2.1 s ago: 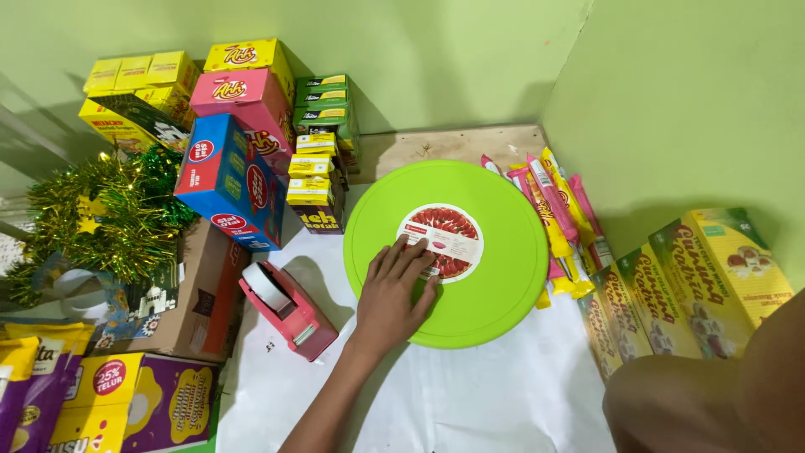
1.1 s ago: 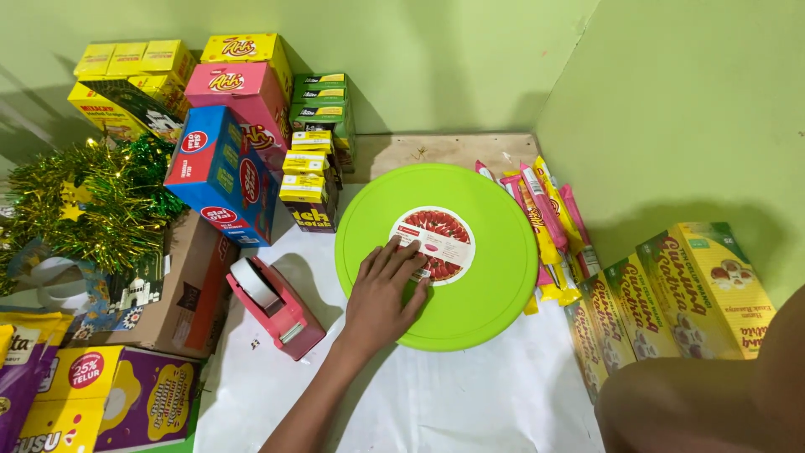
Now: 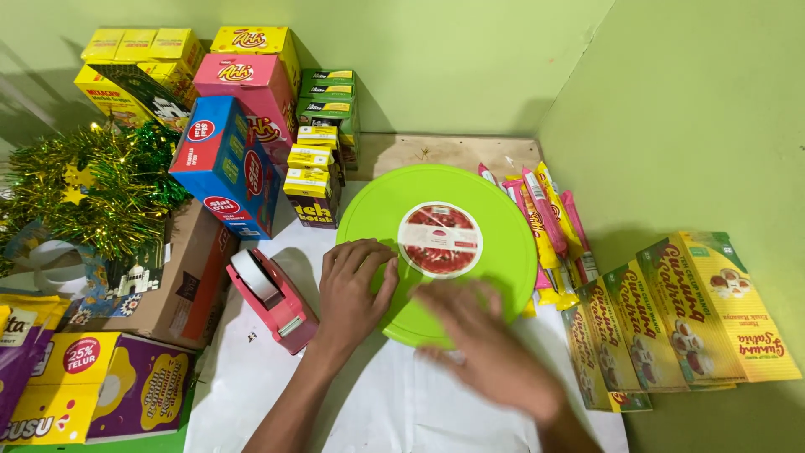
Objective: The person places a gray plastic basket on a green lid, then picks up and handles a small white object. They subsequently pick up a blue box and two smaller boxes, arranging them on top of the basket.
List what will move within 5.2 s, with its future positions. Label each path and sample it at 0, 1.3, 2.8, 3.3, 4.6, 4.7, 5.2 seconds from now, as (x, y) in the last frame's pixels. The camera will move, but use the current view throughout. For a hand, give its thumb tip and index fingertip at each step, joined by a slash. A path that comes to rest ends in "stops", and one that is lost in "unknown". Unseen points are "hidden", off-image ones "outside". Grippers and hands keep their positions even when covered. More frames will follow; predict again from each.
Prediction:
left hand: (393, 261)/(393, 256) (390, 266)/(383, 256) (396, 271)/(387, 261) (405, 278)/(395, 268) (413, 284)/(404, 273) (407, 281)/(401, 271) (423, 294)/(419, 268)
right hand: (418, 350)/(413, 292) (414, 349)/(423, 310) (441, 319)/(455, 287) (468, 285)/(468, 263) (466, 288)/(464, 266) (475, 282)/(473, 258) (466, 292)/(455, 272)

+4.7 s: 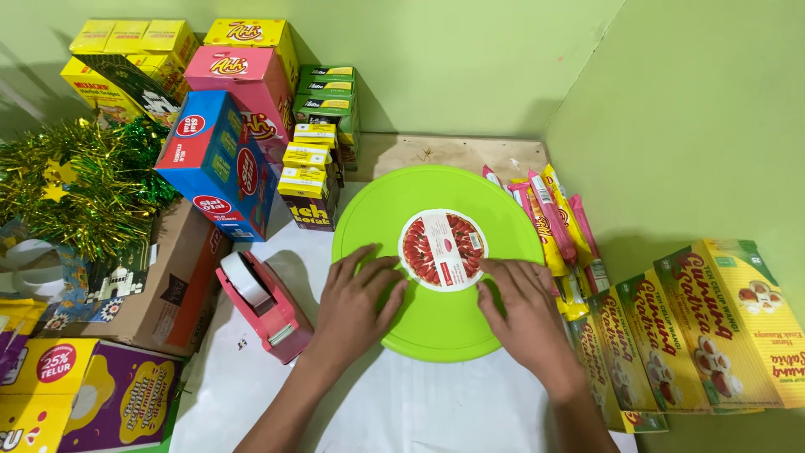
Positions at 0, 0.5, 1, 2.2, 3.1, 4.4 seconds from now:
left hand: (406, 287)/(400, 276) (423, 301)/(420, 273) (424, 306)/(422, 287) (423, 304)/(420, 270) (423, 303)/(421, 265) (418, 297)/(425, 267)
right hand: (479, 290)/(477, 264) (469, 300)/(458, 278) (479, 293)/(468, 275) (468, 304)/(449, 282) (452, 304)/(447, 257) (475, 280)/(464, 253)

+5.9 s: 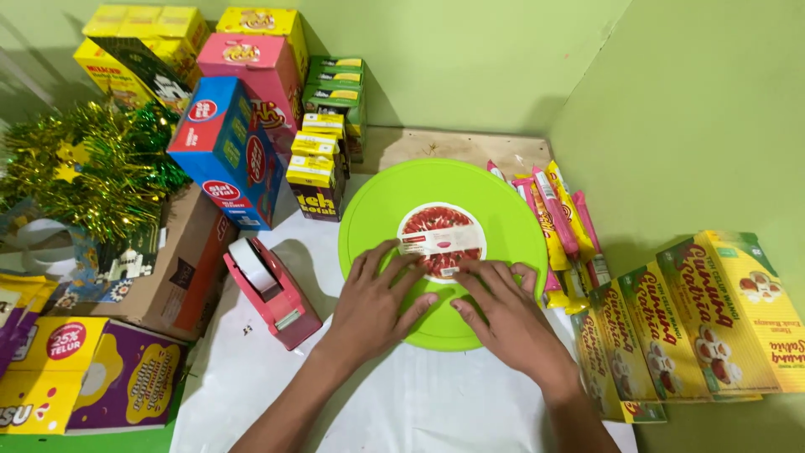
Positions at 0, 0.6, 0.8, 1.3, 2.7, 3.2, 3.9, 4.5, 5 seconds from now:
round green turntable with red label: (443, 252) (453, 242) (461, 239) (454, 235) (431, 250) (464, 284) stops
gray plastic lace-pattern basket: hidden hidden hidden hidden outside outside (353, 87) (457, 202) (457, 205)
right hand: (455, 303)/(454, 279) (467, 285)/(464, 264) (469, 285)/(464, 265) (471, 286)/(468, 265) (458, 294)/(460, 266) (454, 298)/(452, 271) (523, 275)/(538, 235) (563, 260)/(563, 230) (594, 262)/(558, 234)

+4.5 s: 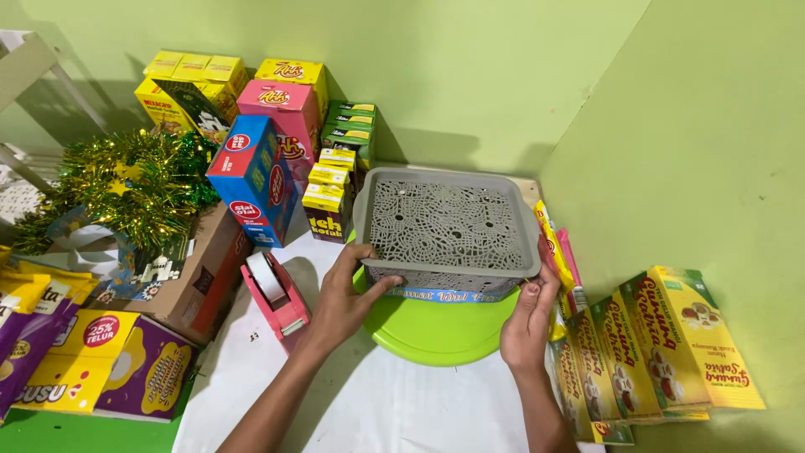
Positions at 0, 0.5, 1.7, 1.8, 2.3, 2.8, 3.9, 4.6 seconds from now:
round green turntable with red label: (440, 308) (440, 308) (426, 279) (423, 280) (419, 281) (426, 293) (422, 299) (429, 305)
left hand: (395, 282)/(376, 257) (395, 289)/(375, 268) (375, 291)/(377, 293) (376, 290)/(376, 290) (360, 287)/(356, 258) (399, 315)/(383, 328) (389, 298)/(375, 297) (409, 254)/(410, 230)
right hand: (536, 287)/(539, 261) (563, 290)/(534, 265) (533, 294)/(533, 309) (535, 290)/(532, 296) (523, 285)/(516, 298) (542, 297)/(539, 292) (525, 303)/(526, 278) (525, 299)/(525, 288)

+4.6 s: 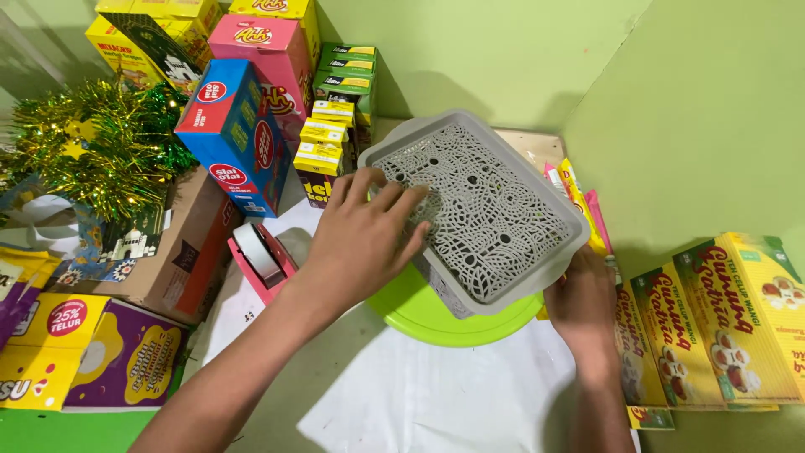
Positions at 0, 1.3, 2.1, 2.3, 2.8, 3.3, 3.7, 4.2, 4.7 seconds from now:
round green turntable with red label: (447, 283) (445, 271) (448, 262) (448, 264) (451, 277) stops
gray plastic lace-pattern basket: (472, 210) (468, 212) (464, 206) (460, 197) (463, 209) (465, 202) stops
small piece of clear tape: hidden (402, 257) (440, 266) (477, 297) (484, 327) (481, 316) (478, 308) (469, 315) (466, 310)
left hand: (424, 225)/(424, 196) (388, 259)/(358, 199) (439, 283)/(409, 212) (469, 318)/(461, 266) (479, 352)/(476, 329) (471, 343)/(464, 317) (467, 338)/(451, 294) (465, 335)/(453, 291) (457, 318)/(449, 308)
right hand: (553, 272)/(552, 259) (551, 273)/(549, 269) (554, 270)/(550, 284) (574, 266)/(565, 279) (531, 325)/(508, 302) (505, 301)/(498, 299) (497, 302)/(482, 290) (478, 315)/(485, 277) (478, 305)/(482, 277)

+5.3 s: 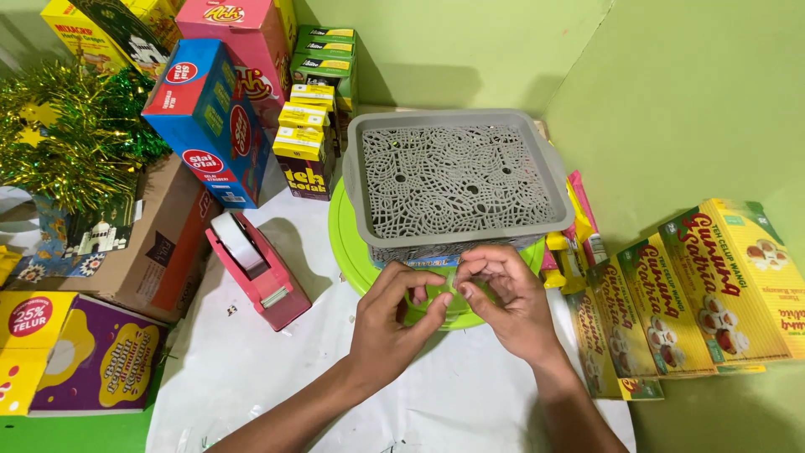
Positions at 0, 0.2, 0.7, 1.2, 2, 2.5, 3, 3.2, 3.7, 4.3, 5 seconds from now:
small piece of clear tape: (450, 289) (451, 290) (447, 291) (446, 288) (447, 296) (447, 297) (455, 294) (457, 292) (459, 295) (457, 294) (458, 305)
right hand: (463, 286)/(466, 258) (463, 287)/(465, 258) (457, 289)/(460, 260) (454, 288)/(454, 260) (455, 292)/(456, 265) (456, 292)/(459, 261) (461, 293)/(466, 262) (459, 296)/(465, 263) (459, 297)/(462, 265) (460, 295)/(464, 265) (462, 301)/(460, 273)

